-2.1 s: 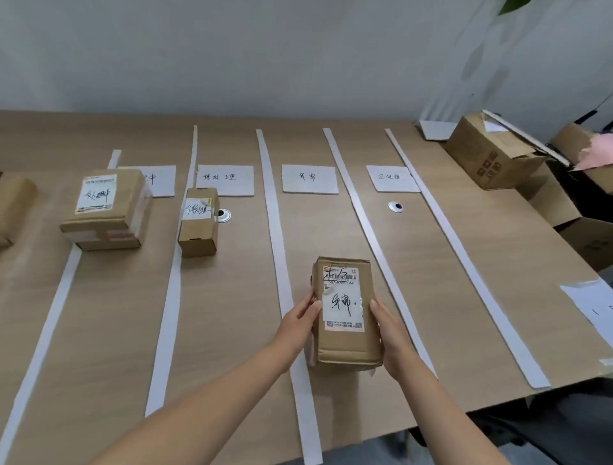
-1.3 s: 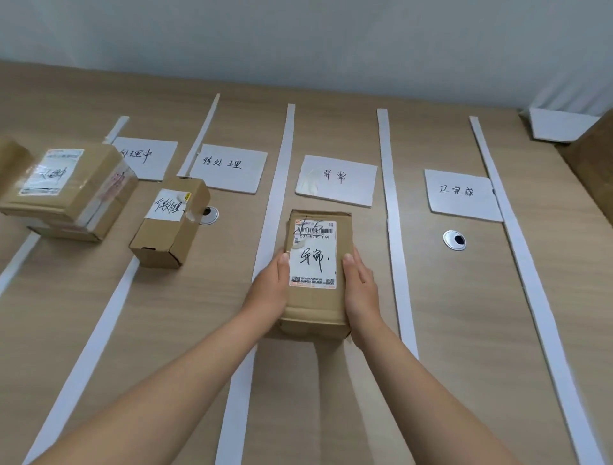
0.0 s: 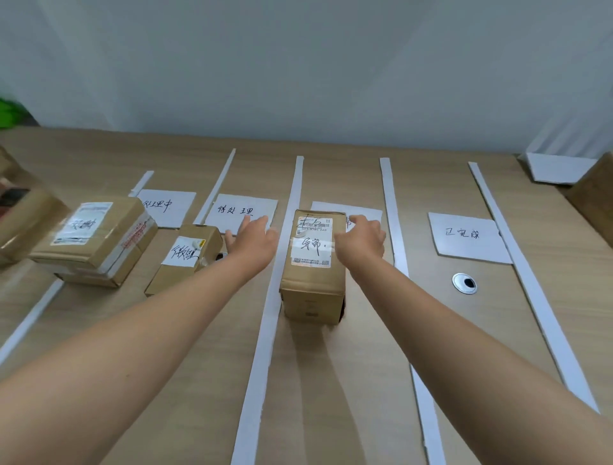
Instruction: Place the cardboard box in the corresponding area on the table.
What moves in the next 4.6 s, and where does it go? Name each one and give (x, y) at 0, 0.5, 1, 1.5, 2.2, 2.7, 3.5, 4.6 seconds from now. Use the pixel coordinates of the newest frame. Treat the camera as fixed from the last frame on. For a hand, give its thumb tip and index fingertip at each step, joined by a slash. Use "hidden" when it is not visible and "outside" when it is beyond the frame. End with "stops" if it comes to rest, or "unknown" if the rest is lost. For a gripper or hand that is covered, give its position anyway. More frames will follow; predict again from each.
left hand: (265, 228)/(268, 226) (80, 52)/outside unknown
right hand: (341, 232)/(352, 221) (184, 61)/(235, 5) unknown

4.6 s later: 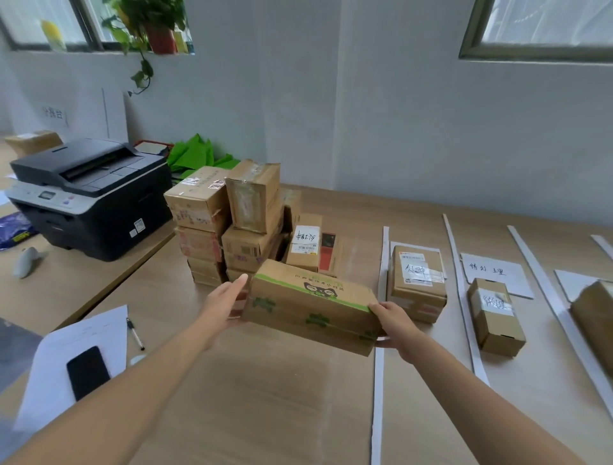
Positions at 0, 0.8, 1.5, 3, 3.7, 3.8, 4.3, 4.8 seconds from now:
long green-printed box with yellow note: (312, 307) (332, 285) (337, 286) (358, 287) (429, 363) (446, 390) outside outside
left hand: (246, 278)/(250, 288) (332, 245)/(324, 261) (326, 291)/(334, 264) (344, 285)/(339, 264) (403, 351)/(405, 327) (417, 375)/(419, 350) outside outside
right hand: (370, 304)/(372, 306) (347, 293)/(331, 304) (377, 278)/(349, 285) (387, 284)/(384, 270) (492, 355)/(462, 339) (512, 384)/(481, 366) outside outside

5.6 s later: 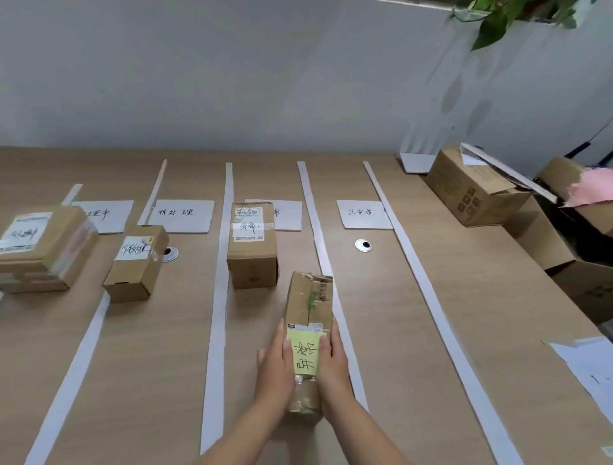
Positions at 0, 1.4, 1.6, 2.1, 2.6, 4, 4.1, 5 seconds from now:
long green-printed box with yellow note: (306, 340) (296, 247) (299, 246) hidden hidden hidden hidden hidden
left hand: (285, 339)/(283, 316) (298, 246)/(289, 232) (267, 243)/(262, 219) outside unknown
right hand: (323, 338)/(326, 317) (315, 236)/(317, 223) (293, 221)/(289, 206) outside unknown

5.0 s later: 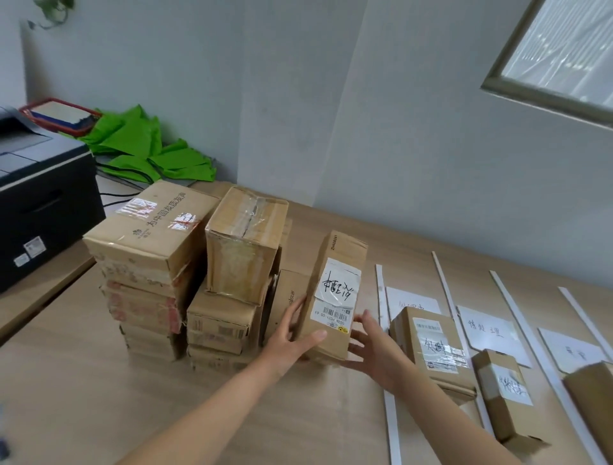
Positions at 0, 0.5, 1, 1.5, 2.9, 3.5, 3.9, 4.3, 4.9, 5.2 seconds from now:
slim cardboard box with white label and yellow mark: (333, 295) (362, 318) (358, 306) (367, 353) outside outside outside (482, 454) (467, 406) (459, 390)
left hand: (328, 332)/(308, 293) (298, 318)/(309, 311) (340, 310)/(354, 317) (359, 322)/(363, 331) outside outside outside/(468, 441) outside (435, 351)/(413, 323) (432, 353)/(415, 325)
right hand: (361, 310)/(345, 318) (427, 302)/(412, 303) (415, 380)/(390, 360) (392, 369)/(388, 343) outside outside outside/(511, 456) outside/(527, 449) (499, 411)/(504, 387) (485, 393)/(493, 360)

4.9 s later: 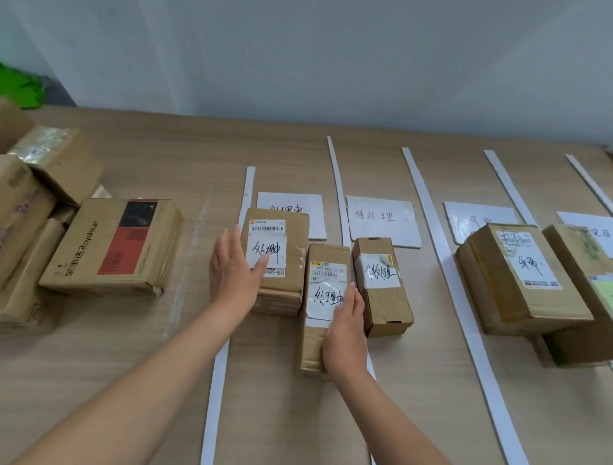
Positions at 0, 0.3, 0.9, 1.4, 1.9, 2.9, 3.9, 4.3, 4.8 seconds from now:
slim cardboard box with white label and yellow mark: (326, 305) (325, 290) (323, 278) (330, 274) stops
wide taped cardboard box with white label: (272, 260) (272, 261) (268, 259) (254, 280) stops
left hand: (263, 256)/(237, 229) (262, 260)/(244, 231) (258, 260)/(251, 235) (161, 255)/(129, 202) outside outside outside outside outside
right hand: (341, 307)/(353, 279) (339, 289)/(350, 251) (335, 260)/(347, 237) (235, 246)/(227, 178) outside outside outside outside outside/(50, 295)

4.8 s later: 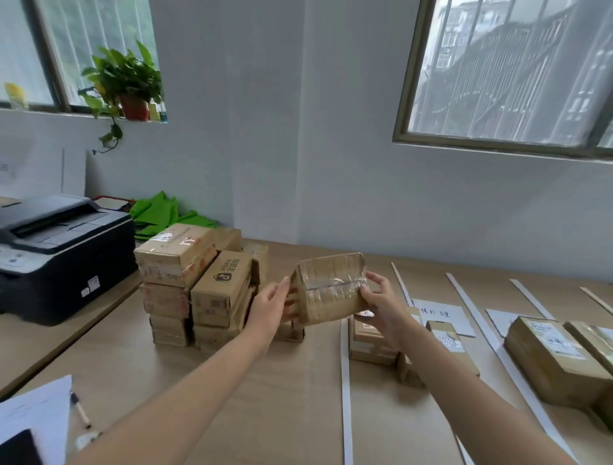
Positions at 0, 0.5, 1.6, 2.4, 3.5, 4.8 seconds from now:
chunky tape-covered box with white note and printed code: (329, 288) (333, 281) (344, 275) (328, 309) (330, 331) outside
left hand: (287, 279)/(297, 289) (304, 273)/(301, 286) (310, 301)/(308, 295) (318, 329)/(308, 319) (308, 372)/(306, 313) outside
right hand: (357, 289)/(361, 278) (368, 280)/(367, 282) (359, 319)/(357, 288) (357, 301)/(350, 288) (362, 331)/(339, 327) outside

